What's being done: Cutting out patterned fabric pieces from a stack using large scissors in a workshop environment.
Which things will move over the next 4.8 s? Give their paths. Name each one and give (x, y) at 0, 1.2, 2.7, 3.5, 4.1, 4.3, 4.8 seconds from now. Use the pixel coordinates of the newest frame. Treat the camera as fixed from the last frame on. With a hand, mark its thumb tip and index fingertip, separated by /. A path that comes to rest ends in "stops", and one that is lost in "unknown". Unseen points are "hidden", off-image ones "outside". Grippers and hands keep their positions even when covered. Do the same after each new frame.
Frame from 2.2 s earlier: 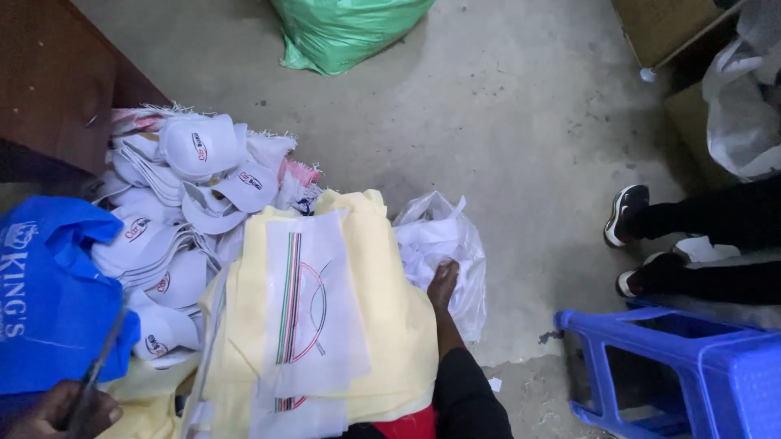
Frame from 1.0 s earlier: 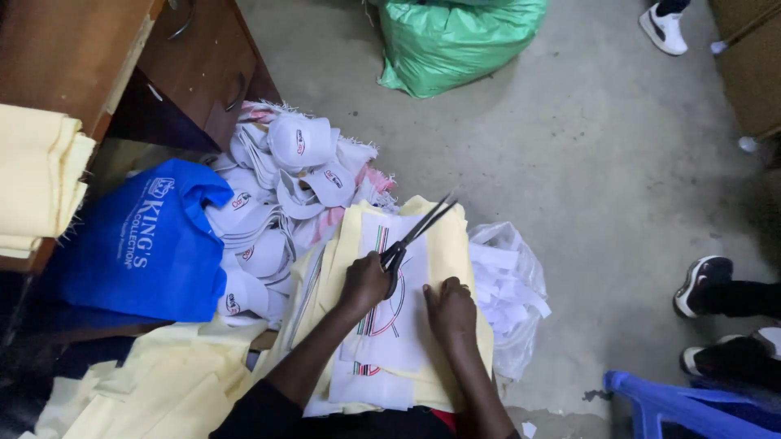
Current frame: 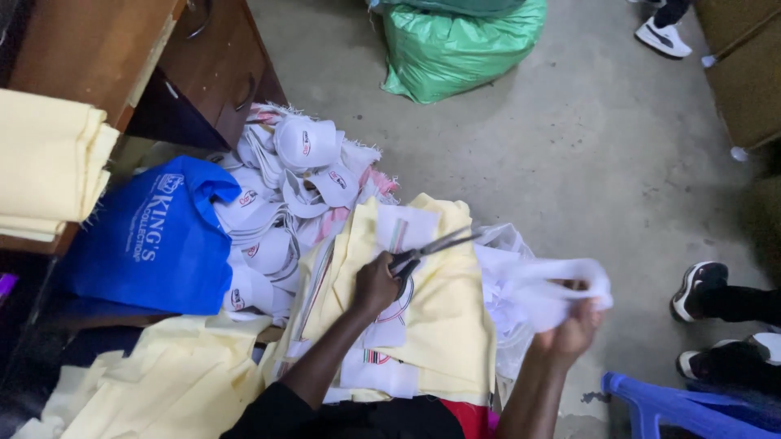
large black-handled scissors: (417, 254) (411, 233) (369, 297) (385, 292) (366, 259) (356, 270) (354, 263)
long white backing strip: (555, 287) (438, 319) (479, 418) hidden hidden hidden (440, 394)
left hand: (399, 280)/(393, 267) (397, 255)/(386, 246) (366, 338)/(346, 326) (367, 328)/(362, 316) (389, 305)/(381, 299) (385, 309)/(373, 290) (386, 327)/(391, 298)
right hand: (595, 289)/(588, 276) (393, 290)/(392, 284) (442, 319)/(432, 306) (407, 359)/(401, 321) (413, 313)/(415, 315) (416, 283)/(438, 300) (428, 301)/(454, 324)

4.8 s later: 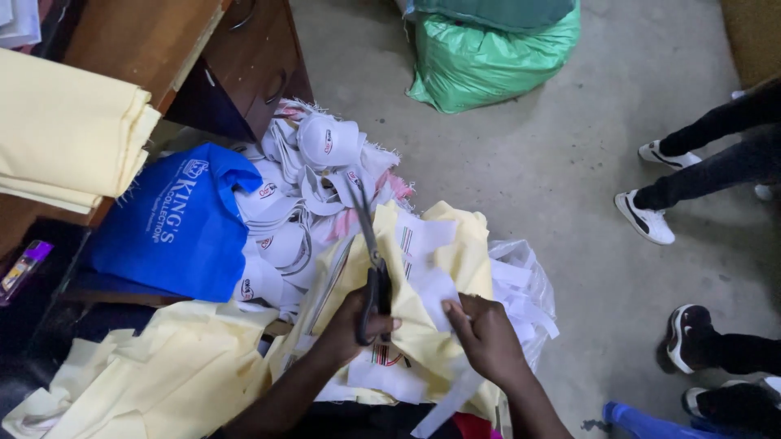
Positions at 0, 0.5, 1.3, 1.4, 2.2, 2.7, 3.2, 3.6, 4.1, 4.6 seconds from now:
large black-handled scissors: (375, 259) (331, 287) (358, 336) (357, 337) (359, 330) (354, 324) (376, 254) (439, 256) (326, 228) (338, 207)
yellow embroidered fabric piece: (415, 283) (416, 281) (404, 283) (404, 286) (408, 287) (406, 291) (400, 323) (406, 337) (403, 326) (412, 321)
long white backing strip: (451, 396) (386, 369) (377, 387) (376, 390) (375, 397) (367, 398) (403, 408) (475, 380) hidden hidden
left hand: (402, 325)/(408, 297) (339, 332)/(337, 332) (344, 397)/(342, 398) (342, 394)/(346, 387) (340, 379)/(338, 366) (343, 380)/(336, 381) (366, 283)/(373, 276) (413, 269)/(410, 257) (335, 273)/(328, 267) (370, 255)/(367, 247)
right hand: (446, 303)/(470, 329) (429, 287)/(405, 307) (401, 301)/(387, 315) (399, 307)/(383, 300) (392, 323)/(393, 349) (380, 333)/(378, 350) (406, 380)/(403, 387) (517, 364)/(498, 368) (545, 301)/(544, 299) (535, 304)/(516, 299)

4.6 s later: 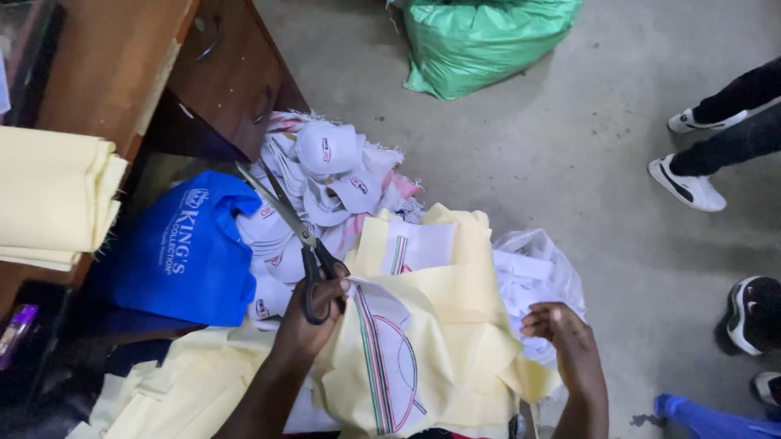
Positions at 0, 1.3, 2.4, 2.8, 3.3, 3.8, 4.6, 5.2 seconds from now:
large black-handled scissors: (307, 239) (339, 291) (319, 401) (325, 396) (333, 370) (334, 365) (308, 298) (232, 378)
yellow embroidered fabric piece: (397, 354) (409, 332) (413, 315) (415, 318) (404, 322) (412, 313) (398, 329) (296, 377)
small white backing offcut: hidden hidden hidden hidden (369, 312) (373, 327) (350, 347) (433, 364)
left hand: (347, 286)/(343, 277) (351, 340)/(343, 338) (323, 416)/(322, 426) outside (327, 424)/(328, 425) (322, 421)/(321, 433) (332, 341)/(331, 347) (206, 402)/(211, 394)
right hand: (544, 315)/(524, 308) (350, 357)/(364, 357) (379, 318)/(391, 328) (385, 313)/(388, 321) (363, 343)/(368, 352) (362, 354)/(368, 369) (351, 380)/(353, 357) (459, 355)/(460, 375)

